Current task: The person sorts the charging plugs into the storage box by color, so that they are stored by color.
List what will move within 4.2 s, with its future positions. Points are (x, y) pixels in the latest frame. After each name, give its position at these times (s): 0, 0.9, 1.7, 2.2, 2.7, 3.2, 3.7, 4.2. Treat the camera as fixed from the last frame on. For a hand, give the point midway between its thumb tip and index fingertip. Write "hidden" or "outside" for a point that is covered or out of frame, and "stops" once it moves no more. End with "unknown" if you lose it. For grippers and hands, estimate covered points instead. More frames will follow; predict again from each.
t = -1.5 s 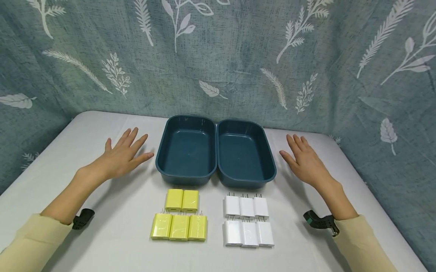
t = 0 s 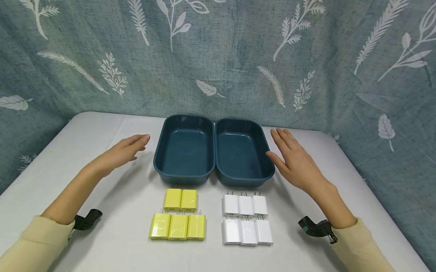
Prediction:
left hand: (158, 138) (160, 143) (163, 150) (162, 155) stops
right hand: (273, 142) (256, 155) (231, 179) (218, 202) (212, 216) (204, 222) stops

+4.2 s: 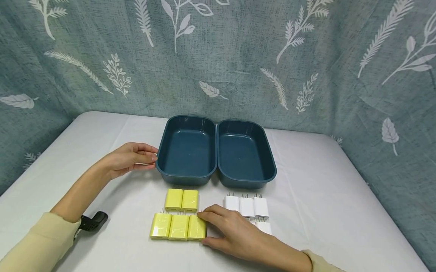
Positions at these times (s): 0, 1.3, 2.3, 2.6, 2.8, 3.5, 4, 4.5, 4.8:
yellow charging plug: (197, 227) (200, 197) (193, 163) (186, 161) (182, 160) (172, 163) stops
right hand: (205, 226) (210, 198) (202, 165) (195, 163) (190, 162) (180, 164) (177, 164) (179, 157) (183, 160)

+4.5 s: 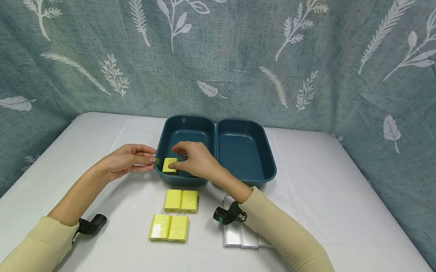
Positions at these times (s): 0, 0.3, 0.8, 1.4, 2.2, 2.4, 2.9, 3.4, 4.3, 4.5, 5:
yellow charging plug: (189, 201) (189, 201) (189, 201) (189, 201) (190, 201) (191, 201) (195, 199) (197, 186) (194, 157) (190, 155) (183, 162)
right hand: (177, 158) (181, 160) (193, 183) (202, 198) (199, 200) (200, 200) (204, 199) (207, 187) (205, 158) (200, 156) (193, 162)

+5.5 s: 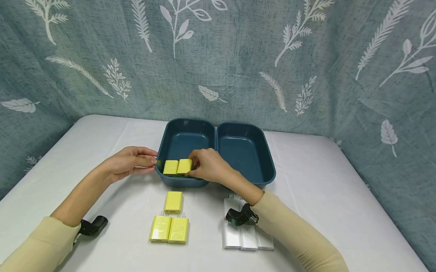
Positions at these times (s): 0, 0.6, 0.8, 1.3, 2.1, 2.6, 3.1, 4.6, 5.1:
yellow charging plug: (178, 230) (178, 230) (178, 230) (178, 230) (178, 230) (178, 230) (179, 230) (193, 205) (196, 189)
right hand: (194, 167) (193, 166) (194, 164) (195, 169) (190, 213) (189, 229) (188, 229) (202, 204) (206, 190)

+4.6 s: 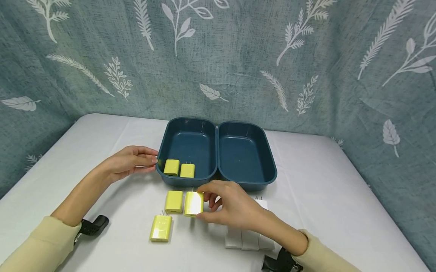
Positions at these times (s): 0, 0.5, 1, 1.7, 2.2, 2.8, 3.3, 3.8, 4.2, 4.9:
yellow charging plug: (194, 204) (197, 188) (203, 171) (202, 160) (202, 163) (201, 171) stops
right hand: (203, 203) (207, 189) (212, 173) (211, 161) (210, 163) (210, 165) (209, 165) (202, 172) (191, 188) (184, 201)

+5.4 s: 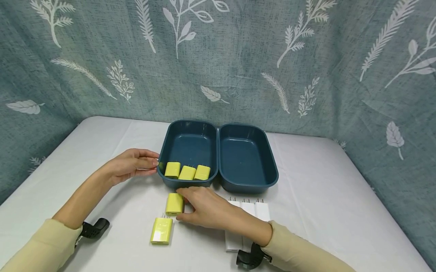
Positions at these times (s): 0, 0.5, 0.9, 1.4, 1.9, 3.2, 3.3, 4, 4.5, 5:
yellow charging plug: (174, 204) (175, 203) (175, 203) (178, 202) (182, 205) (190, 176) (190, 172) (188, 152) (180, 149) (178, 151)
right hand: (183, 204) (183, 203) (183, 202) (186, 201) (190, 204) (199, 177) (199, 173) (196, 153) (188, 148) (187, 149)

